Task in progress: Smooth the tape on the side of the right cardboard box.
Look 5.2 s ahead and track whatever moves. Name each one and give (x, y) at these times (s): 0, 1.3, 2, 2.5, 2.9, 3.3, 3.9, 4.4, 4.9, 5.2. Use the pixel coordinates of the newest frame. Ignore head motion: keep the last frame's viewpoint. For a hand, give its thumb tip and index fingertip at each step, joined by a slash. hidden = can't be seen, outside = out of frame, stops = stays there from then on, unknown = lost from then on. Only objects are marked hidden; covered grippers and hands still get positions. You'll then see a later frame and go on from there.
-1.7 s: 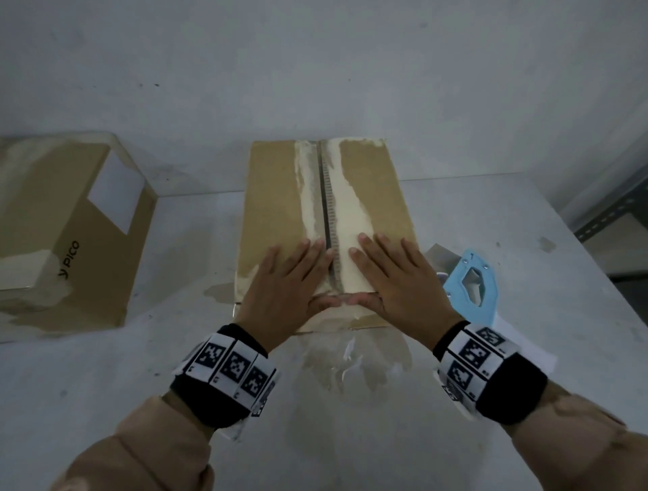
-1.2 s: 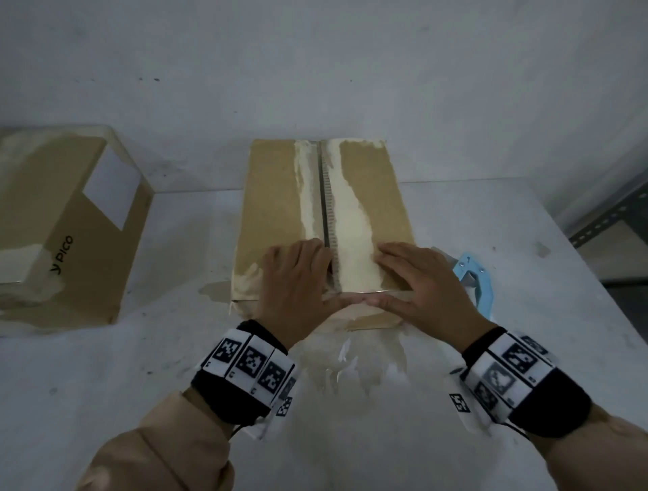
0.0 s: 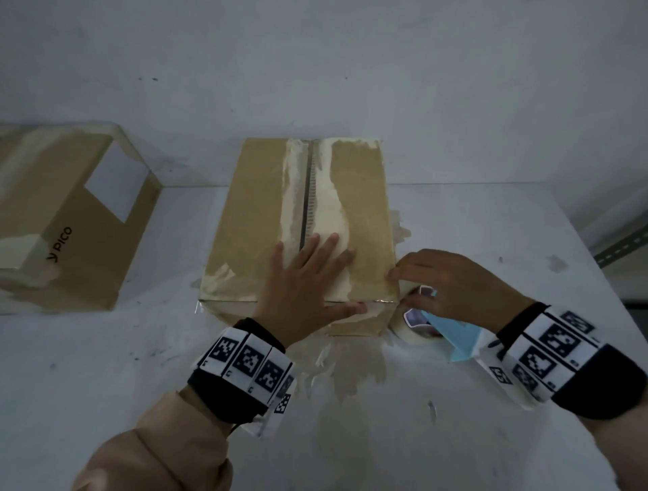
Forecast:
cardboard box with torn center seam: (304, 228) (308, 227) (304, 221) (305, 222) (304, 223) (306, 221) (306, 221) (314, 219) (318, 224) (313, 228)
left hand: (366, 299)/(342, 269) (227, 307)/(239, 265) (239, 312)/(251, 268) (244, 311)/(250, 267) (251, 315)/(248, 269) (261, 321)/(251, 267) (282, 280)/(264, 267) (315, 280)/(300, 245) (294, 233)/(276, 211) (283, 230)/(262, 199)
right hand: (404, 300)/(390, 280) (344, 258)/(347, 251) (253, 312)/(273, 275) (251, 317)/(275, 278) (255, 327)/(275, 279) (308, 322)/(294, 260) (325, 261)/(347, 227) (343, 252)/(357, 227) (374, 254)/(404, 244) (367, 268)/(391, 253)

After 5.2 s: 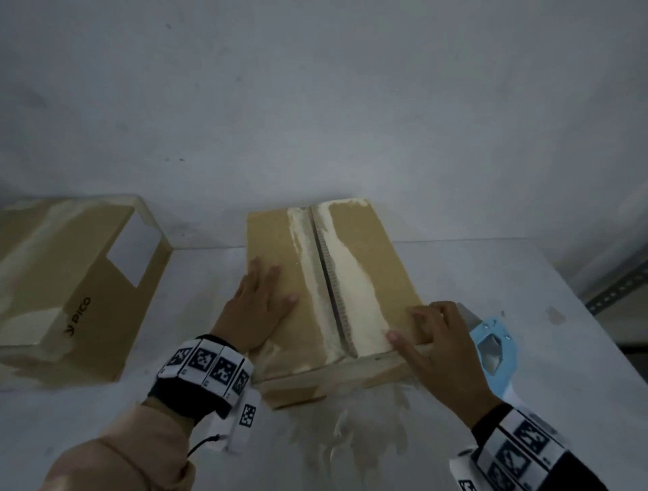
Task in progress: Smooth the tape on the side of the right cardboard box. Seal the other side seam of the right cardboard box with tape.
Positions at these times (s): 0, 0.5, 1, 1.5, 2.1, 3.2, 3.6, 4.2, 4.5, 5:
cardboard box with torn center seam: (330, 294) (332, 293) (330, 293) (339, 318) (363, 386) (365, 363) stops
blue tape dispenser: (492, 352) (483, 358) (515, 346) (478, 227) (403, 201) (371, 215) (381, 223) (358, 237) stops
left hand: (301, 295)/(278, 265) (293, 295)/(267, 261) (290, 290)/(252, 261) (298, 313)/(260, 275) (283, 453)/(283, 344) (297, 255)/(302, 261) (261, 256)/(264, 264) (266, 270)/(265, 273) (266, 272)/(265, 274) (281, 291)/(281, 300)
right hand: (388, 334)/(406, 316) (448, 389)/(503, 368) (503, 375)/(539, 357) (465, 259)/(509, 241) (418, 248)/(442, 202) (394, 252)/(409, 201) (414, 266)/(420, 199) (392, 277)/(395, 215) (388, 276)/(391, 216) (387, 275)/(393, 219)

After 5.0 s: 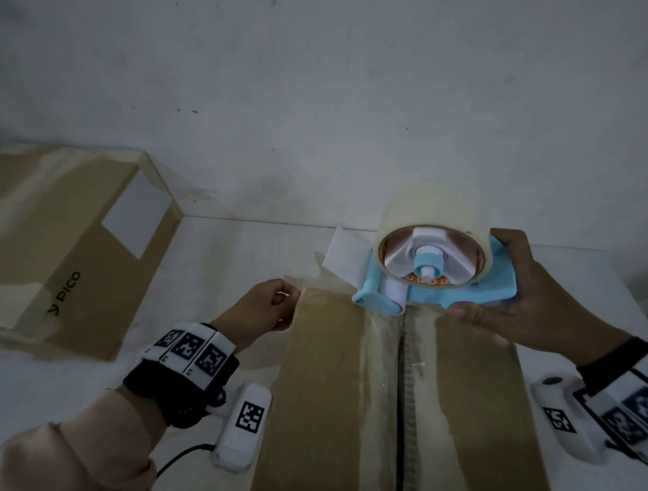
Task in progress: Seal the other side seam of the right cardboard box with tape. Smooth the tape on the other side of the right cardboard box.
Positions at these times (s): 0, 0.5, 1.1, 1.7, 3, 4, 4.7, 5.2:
cardboard box with torn center seam: (400, 405) (403, 404) (381, 420) (322, 395) (310, 446) (339, 480) (336, 482) (334, 489)
blue tape dispenser: (429, 261) (434, 261) (447, 277) (444, 261) outside outside outside (550, 399)
left hand: (301, 290)/(301, 302) (300, 313)/(297, 317) (326, 301)/(290, 314) (339, 280)/(327, 248) (461, 412)/(426, 306) (461, 447)/(423, 308) (458, 441)/(420, 307) (464, 451)/(426, 303)
right hand: (459, 314)/(475, 232) (465, 320)/(481, 238) (447, 323)/(469, 247) (420, 304)/(459, 239) (562, 425)/(605, 337) outside outside (530, 430)/(545, 390)

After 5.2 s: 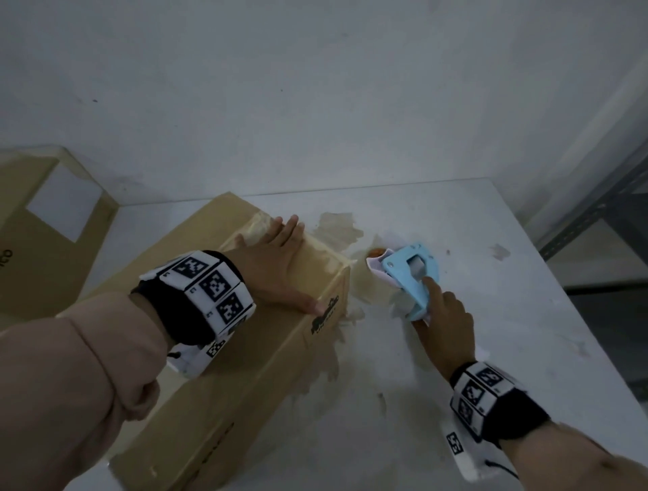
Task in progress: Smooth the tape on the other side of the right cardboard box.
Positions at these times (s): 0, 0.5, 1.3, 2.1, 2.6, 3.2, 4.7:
cardboard box with torn center seam: (208, 339) (212, 326) (208, 313) (220, 320) (224, 325) stops
blue tape dispenser: (403, 276) (389, 281) (401, 273) stops
left hand: (323, 313)/(303, 222) (291, 283)/(285, 225) (270, 208)/(258, 224) (234, 203)/(219, 225) (228, 205)/(213, 224) (228, 211)/(248, 198) (258, 226)/(262, 220)
right hand: (416, 316)/(426, 284) (391, 282)/(398, 257) (263, 247)/(294, 230) (284, 246)/(326, 247) (306, 249)/(334, 251) (300, 252)/(314, 226) (246, 255)/(274, 210)

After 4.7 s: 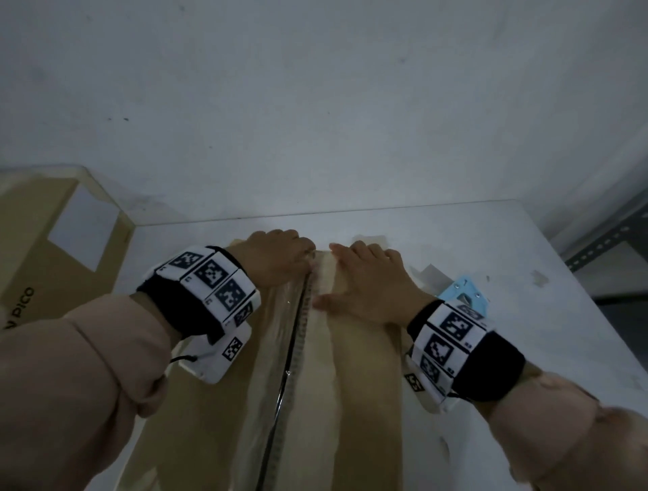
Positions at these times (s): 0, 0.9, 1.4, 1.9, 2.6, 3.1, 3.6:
cardboard box with torn center seam: (287, 375) (294, 354) (294, 344) (286, 331) (202, 296) (143, 274) (135, 267)
left hand: (313, 261)/(311, 252) (268, 317)/(267, 274) (304, 370)/(298, 318) (334, 442)/(290, 331) (211, 335)/(202, 331) (145, 299)/(145, 295) (136, 289)/(139, 302)
right hand: (308, 296)/(328, 242) (310, 261)/(326, 234) (293, 329)/(306, 297) (299, 312)/(299, 267) (230, 320)/(245, 272) (182, 296)/(220, 248) (170, 290)/(206, 242)

